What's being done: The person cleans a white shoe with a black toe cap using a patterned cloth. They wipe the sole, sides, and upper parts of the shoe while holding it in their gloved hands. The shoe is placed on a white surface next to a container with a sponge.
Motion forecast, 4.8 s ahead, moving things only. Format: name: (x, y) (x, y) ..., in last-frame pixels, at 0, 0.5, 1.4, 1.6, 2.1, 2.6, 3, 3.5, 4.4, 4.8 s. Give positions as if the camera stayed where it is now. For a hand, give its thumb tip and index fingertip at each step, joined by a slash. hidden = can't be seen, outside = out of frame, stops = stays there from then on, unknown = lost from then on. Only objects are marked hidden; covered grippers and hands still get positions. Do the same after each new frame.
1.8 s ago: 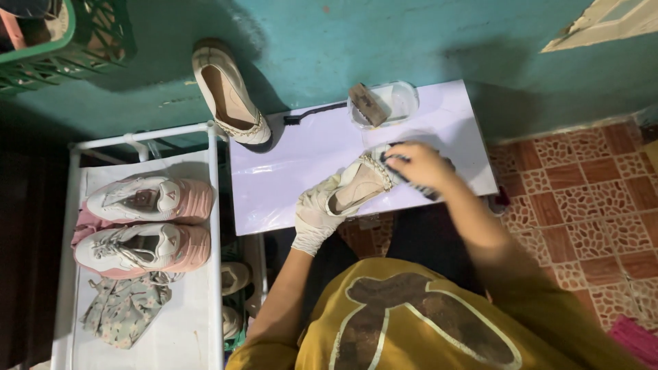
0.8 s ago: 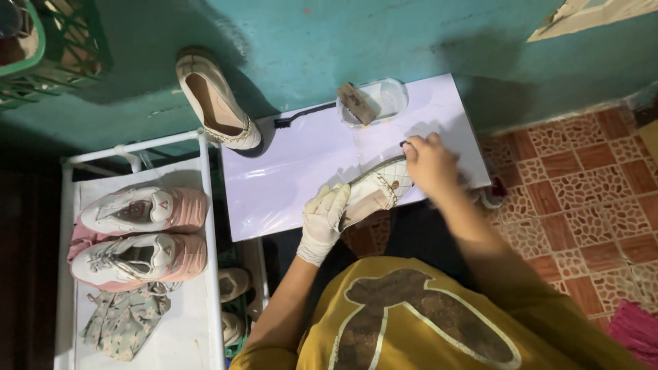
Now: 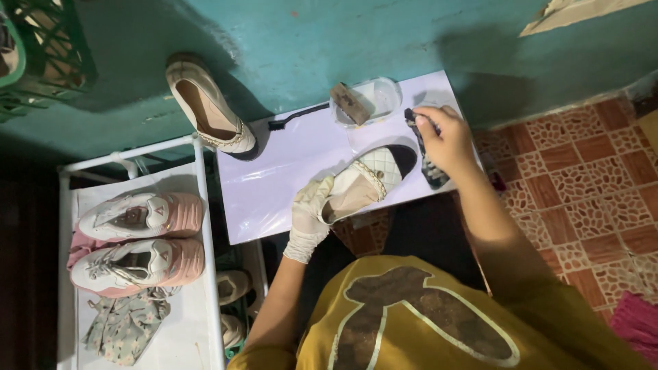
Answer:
white flat shoe with black toe cap: (368, 181) (359, 177) (360, 178) (352, 181) (358, 179) (355, 180) (356, 181) (376, 169) (370, 177) (384, 172)
dark floral patterned cloth: (428, 156) (429, 168) (430, 164) (423, 163) (419, 179) (418, 166) (401, 148) (423, 173) (385, 146) (418, 181)
left hand: (346, 196)/(330, 172) (349, 205)/(328, 175) (354, 208)/(332, 180) (354, 205)/(336, 181) (347, 204)/(328, 181) (351, 207)/(331, 181) (352, 208)/(334, 185) (372, 211)/(341, 179) (348, 196)/(348, 181) (371, 228)/(364, 197)
right hand: (417, 119)/(414, 110) (388, 145)/(388, 139) (394, 135)/(395, 131) (366, 159)/(364, 157) (376, 150)/(374, 145) (366, 177)/(363, 172) (368, 155)/(365, 148) (413, 159)/(411, 149) (381, 151)/(379, 136) (411, 171)/(407, 161)

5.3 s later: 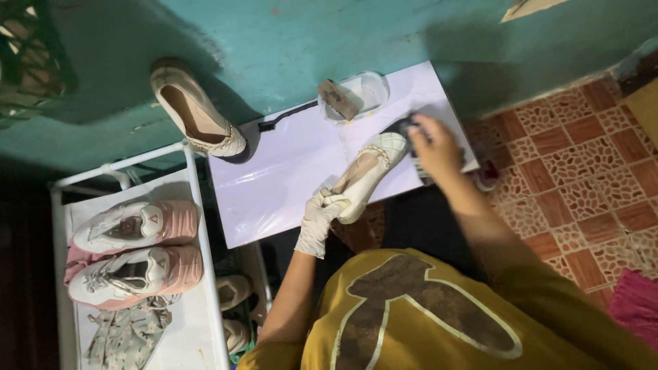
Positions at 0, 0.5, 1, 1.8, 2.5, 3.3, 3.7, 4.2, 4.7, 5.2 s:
white flat shoe with black toe cap: (370, 170) (360, 158) (362, 162) (362, 165) (360, 159) (359, 157) (359, 158) (364, 162) (366, 163) (366, 168)
dark floral patterned cloth: (419, 152) (397, 176) (403, 139) (407, 153) (392, 169) (389, 166) (388, 171) (382, 183) (337, 192) (358, 157)
right hand: (412, 128)/(415, 117) (362, 177)/(359, 167) (386, 146)/(382, 136) (392, 134)/(390, 122) (345, 176)/(340, 167) (345, 174)/(339, 165) (349, 178)/(343, 170) (346, 204)/(339, 200) (334, 206)/(326, 197) (353, 169)/(347, 159)

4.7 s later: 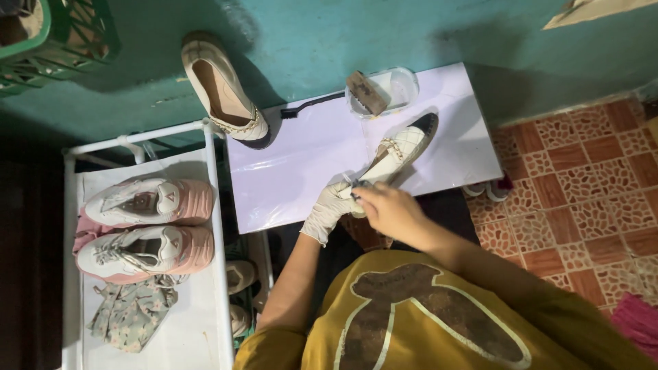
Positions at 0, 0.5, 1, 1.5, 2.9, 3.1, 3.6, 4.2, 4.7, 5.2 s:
white flat shoe with black toe cap: (391, 161) (390, 167) (389, 161) (385, 164) (344, 184) (346, 176) (357, 168) (348, 166) stops
dark floral patterned cloth: (362, 189) (387, 155) (405, 175) (423, 173) (503, 179) (486, 177) (473, 165) (428, 173) (375, 179) (366, 170)
left hand: (369, 203)/(359, 189) (370, 206)/(359, 194) (364, 200)/(356, 188) (375, 197)/(363, 190) (368, 225)/(347, 203) (391, 213)/(386, 202) (414, 207)/(402, 184) (359, 184)/(310, 150) (364, 186)/(313, 155) (339, 181)/(308, 151)
right hand: (357, 203)/(350, 193) (381, 167)/(375, 156) (387, 189)/(378, 184) (388, 181)/(383, 169) (507, 157)/(508, 141) (485, 163)/(483, 147) (474, 164)/(466, 139) (367, 180)/(358, 159) (376, 174)/(372, 161) (366, 186)/(359, 172)

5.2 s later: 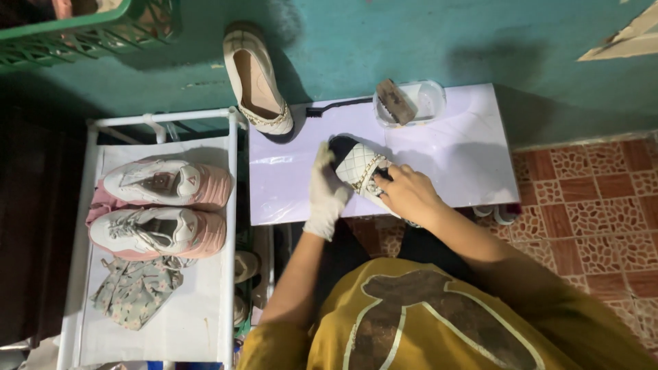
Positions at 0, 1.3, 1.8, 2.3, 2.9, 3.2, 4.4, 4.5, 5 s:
white flat shoe with black toe cap: (370, 176) (372, 179) (361, 171) (365, 177) (375, 180) (374, 178) (375, 177) (375, 176) (390, 183)
dark floral patterned cloth: (383, 179) (419, 198) (391, 208) (385, 204) (393, 187) (382, 184) (466, 208) (471, 212) (479, 207)
left hand: (359, 187)/(332, 153) (368, 201)/(327, 139) (360, 193)/(321, 134) (364, 180)/(318, 134) (369, 199)/(325, 134) (366, 200)/(324, 135) (433, 214)/(414, 199) (430, 213)/(414, 199) (400, 191)/(400, 194)
right hand: (382, 194)/(376, 180) (407, 201)/(391, 193) (371, 194)/(350, 193) (369, 188)/(346, 192) (398, 185)/(384, 183) (392, 196)/(384, 182) (457, 194)/(458, 170) (462, 198)/(464, 173) (478, 189)/(477, 166)

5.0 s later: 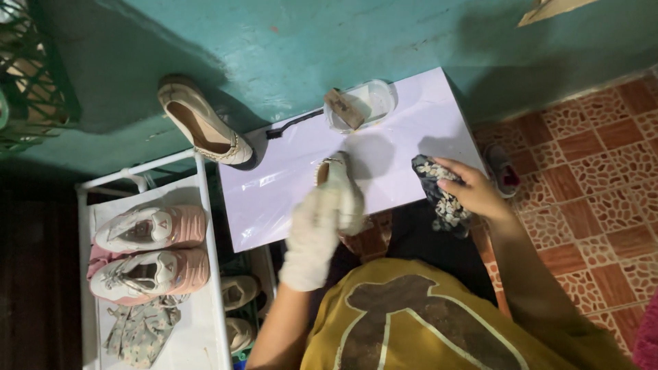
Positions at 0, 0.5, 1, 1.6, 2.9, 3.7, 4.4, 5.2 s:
white flat shoe with black toe cap: (340, 191) (336, 204) (329, 198) (329, 198) (339, 203) (344, 183) (331, 180) (355, 177)
dark floral patterned cloth: (442, 195) (424, 182) (374, 169) (370, 184) (364, 203) (447, 205) (363, 189) (318, 180)
left hand: (350, 198)/(354, 200) (314, 202)/(312, 206) (305, 187)/(304, 196) (314, 187)/(314, 195) (344, 188)/(341, 194) (410, 195)/(397, 181) (382, 201)/(356, 153) (382, 182)/(381, 178)
right hand: (437, 178)/(432, 155) (419, 160)/(404, 147) (362, 174)/(348, 170) (363, 179)/(354, 175) (360, 200)/(348, 189) (448, 163)/(452, 148) (376, 195)/(374, 180) (390, 201)/(396, 164)

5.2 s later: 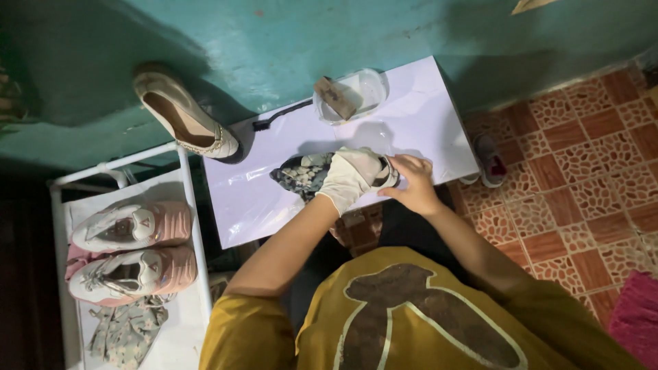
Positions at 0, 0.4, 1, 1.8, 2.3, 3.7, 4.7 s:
dark floral patterned cloth: (306, 175) (313, 177) (307, 177) (292, 173) (293, 175) (411, 175) (415, 170)
left hand: (372, 175)/(371, 171) (384, 187)/(384, 180) (373, 169)/(370, 171) (353, 142)/(354, 148) (355, 141)/(355, 139) (346, 214)/(343, 154) (360, 194)/(341, 138)
right hand: (380, 194)/(386, 156) (380, 198)/(386, 157) (381, 196)/(386, 156) (377, 195)/(381, 161) (376, 196)/(394, 151) (381, 171)/(382, 151) (377, 166)/(368, 152)

